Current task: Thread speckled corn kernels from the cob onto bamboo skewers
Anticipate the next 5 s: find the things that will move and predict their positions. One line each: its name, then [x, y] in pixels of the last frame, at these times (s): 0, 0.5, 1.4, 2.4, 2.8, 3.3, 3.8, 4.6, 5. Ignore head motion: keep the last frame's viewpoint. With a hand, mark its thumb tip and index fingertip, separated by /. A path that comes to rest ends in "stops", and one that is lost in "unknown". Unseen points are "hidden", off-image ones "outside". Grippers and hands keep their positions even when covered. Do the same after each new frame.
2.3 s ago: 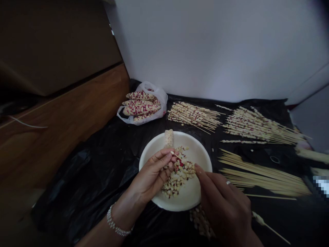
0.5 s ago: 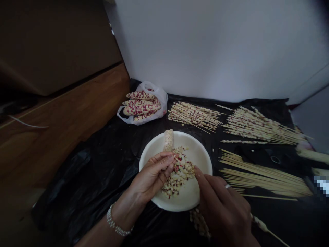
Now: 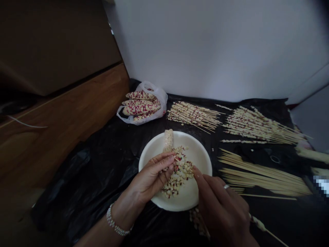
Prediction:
left hand: [173, 159]/[173, 154] [178, 164]/[176, 160] [171, 156]/[175, 152] [171, 157]/[172, 148] [169, 155]/[170, 147] [169, 157]/[169, 148] [171, 157]/[171, 149] [174, 158]/[175, 152] [177, 157]/[178, 156]

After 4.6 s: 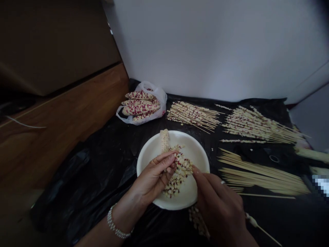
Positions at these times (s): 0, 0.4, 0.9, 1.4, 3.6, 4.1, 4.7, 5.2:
bamboo skewer threaded with corn kernels: [191, 169] [191, 170] [190, 171] [188, 172] [174, 186] [190, 172] [208, 163] [214, 171]
handful of corn kernels: [165, 170] [165, 171] [164, 171] [165, 173] [155, 163] [161, 161] hidden hidden
left hand: [174, 158]/[175, 151] [176, 157]/[178, 155] [175, 155]/[177, 151] [177, 158]/[180, 156] [151, 143]/[155, 155] [157, 141]/[167, 150] [147, 144]/[139, 154] [151, 130]/[139, 137]
right hand: [203, 184]/[195, 171] [201, 185]/[193, 172] [198, 185]/[189, 172] [197, 185]/[187, 174] [184, 202]/[179, 191] [196, 185]/[192, 177] [216, 180]/[210, 166] [238, 192]/[222, 177]

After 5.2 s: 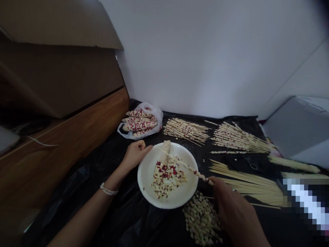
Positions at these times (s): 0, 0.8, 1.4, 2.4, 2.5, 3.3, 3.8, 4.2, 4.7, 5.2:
bamboo skewer threaded with corn kernels: [205, 178] [205, 159] [194, 156] [191, 154] stops
handful of corn kernels: hidden [161, 153] [168, 161] stops
left hand: [153, 146]/[142, 152] [168, 141]/[164, 154] [171, 152]/[175, 150] [175, 151]/[177, 145] [175, 151]/[176, 144] [176, 150]/[177, 145] [175, 150]/[175, 145] [175, 151]/[175, 147] [174, 148]/[174, 144] [176, 148]/[176, 144]
right hand: [223, 194]/[211, 182] [222, 163]/[211, 153] [194, 162]/[191, 160] [202, 165]/[193, 155] [203, 166]/[193, 154] [203, 168]/[192, 154] [204, 167]/[192, 154] [201, 169]/[190, 155] stops

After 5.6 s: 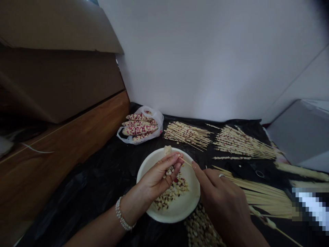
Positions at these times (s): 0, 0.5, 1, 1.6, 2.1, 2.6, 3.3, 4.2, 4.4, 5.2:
handful of corn kernels: [169, 171] [169, 171] [173, 178] [170, 170] [168, 169] [169, 170] [168, 170] [172, 172] [173, 173] [170, 170]
left hand: [178, 157]/[178, 153] [177, 159]/[179, 156] [185, 167]/[185, 164] [179, 163]/[182, 156] [177, 157]/[178, 152] [178, 159]/[178, 153] [177, 158]/[176, 153] [181, 160]/[180, 159] [182, 162]/[182, 161] [179, 167]/[181, 156]
right hand: [203, 181]/[193, 165] [203, 182]/[192, 165] [202, 181]/[194, 166] [204, 178]/[198, 161] [202, 180]/[196, 164] [202, 181]/[195, 166] [202, 181]/[194, 166] [203, 181]/[195, 166] [202, 182]/[194, 167] [203, 177]/[198, 162]

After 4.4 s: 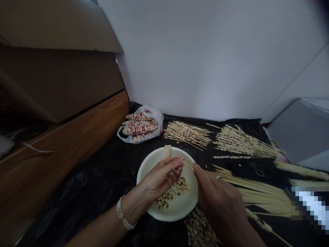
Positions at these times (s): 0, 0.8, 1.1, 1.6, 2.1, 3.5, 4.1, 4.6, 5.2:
handful of corn kernels: [173, 172] [170, 169] [170, 169] [169, 169] [169, 168] [168, 168] [170, 170] [172, 172] [175, 180]
left hand: [182, 161]/[182, 160] [179, 166]/[181, 155] [179, 159]/[179, 155] [178, 159]/[178, 153] [177, 157]/[177, 151] [177, 159]/[175, 152] [179, 158]/[180, 155] [181, 161]/[180, 159] [186, 165]/[186, 165]
right hand: [202, 181]/[194, 166] [203, 176]/[198, 161] [203, 176]/[199, 161] [202, 176]/[197, 162] [202, 178]/[196, 165] [203, 179]/[195, 166] [204, 179]/[196, 166] [203, 181]/[195, 169] [201, 179]/[194, 168]

